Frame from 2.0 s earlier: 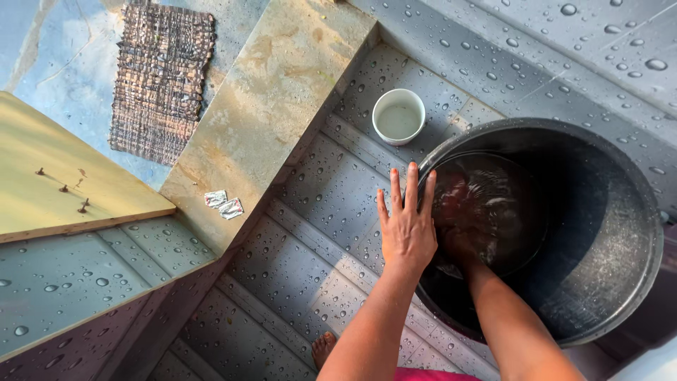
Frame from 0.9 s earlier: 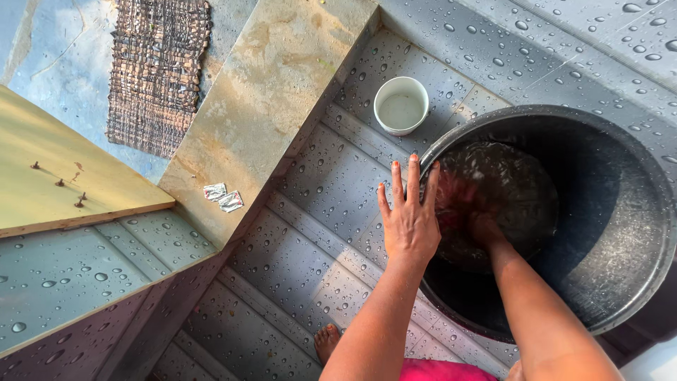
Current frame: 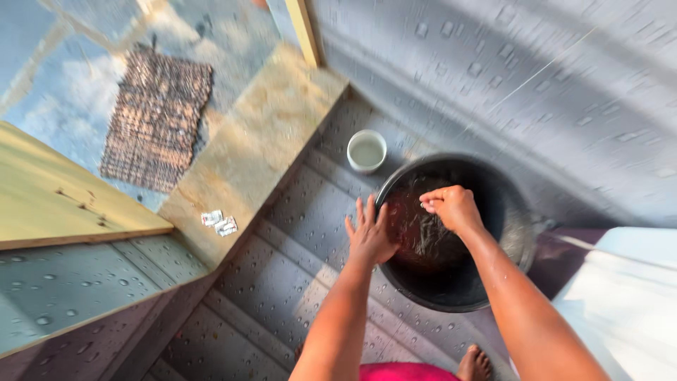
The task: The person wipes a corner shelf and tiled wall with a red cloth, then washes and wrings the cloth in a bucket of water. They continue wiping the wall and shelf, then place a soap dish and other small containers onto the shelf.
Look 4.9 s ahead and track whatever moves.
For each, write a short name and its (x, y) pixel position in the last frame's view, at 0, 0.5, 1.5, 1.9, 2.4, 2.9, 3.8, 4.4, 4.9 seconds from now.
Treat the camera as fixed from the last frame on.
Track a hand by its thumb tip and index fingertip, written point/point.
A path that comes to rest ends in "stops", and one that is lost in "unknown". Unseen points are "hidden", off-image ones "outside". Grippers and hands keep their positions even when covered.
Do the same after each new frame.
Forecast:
left hand: (398, 244)/(383, 202) (419, 234)/(410, 224) outside unknown
right hand: (432, 202)/(424, 198) (490, 185)/(502, 178) outside unknown

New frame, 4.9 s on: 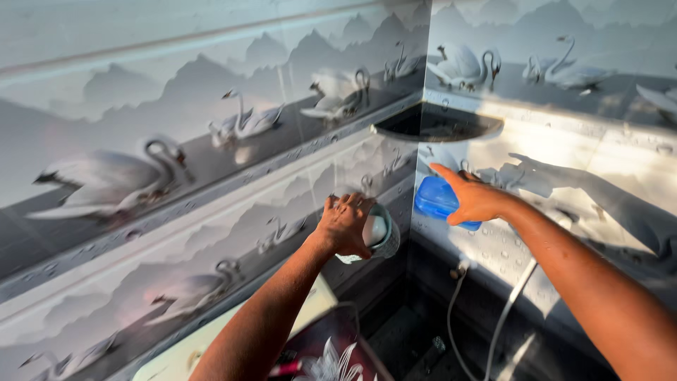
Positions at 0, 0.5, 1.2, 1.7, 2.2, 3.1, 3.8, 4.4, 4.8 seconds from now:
blue plastic soap box: (442, 201) (482, 106) (463, 115) (458, 121) (467, 113) stops
teal soap dish with white soap: (378, 232) (421, 129) (418, 130) (417, 130) (403, 118) stops
pink soap dish with orange soap: outside outside outside outside outside outside outside (281, 267) (372, 202)
left hand: (365, 256)/(372, 197) (401, 152)/(424, 103) (401, 130)/(426, 106) (403, 130)/(428, 109) (406, 115)/(408, 102) (140, 356)/(134, 328) outside (230, 295)/(218, 264) (316, 230)/(309, 204)
right hand: (452, 223)/(434, 163) (482, 133)/(469, 77) (474, 141)/(450, 96) (470, 143)/(442, 101) (430, 102)/(429, 93) (204, 368)/(150, 330) outside (288, 286)/(245, 238) (375, 225)/(336, 176)

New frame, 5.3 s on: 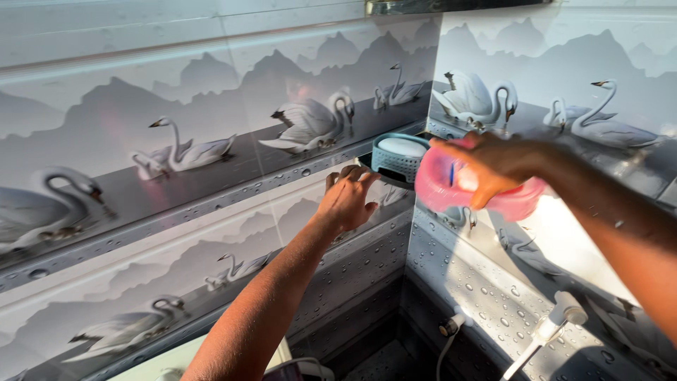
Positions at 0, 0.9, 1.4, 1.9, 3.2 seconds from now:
pink soap dish with orange soap: (478, 180) (472, 155) (467, 159) (468, 161) (432, 160)
left hand: (374, 208)/(377, 174) (392, 173)/(391, 157) (384, 170)/(383, 154) (384, 170)/(385, 145) (240, 240)/(239, 212)
right hand: (475, 211)/(432, 139) (489, 178)/(440, 124) (482, 178)/(429, 133) (486, 180)/(433, 139) (255, 228)/(241, 208)

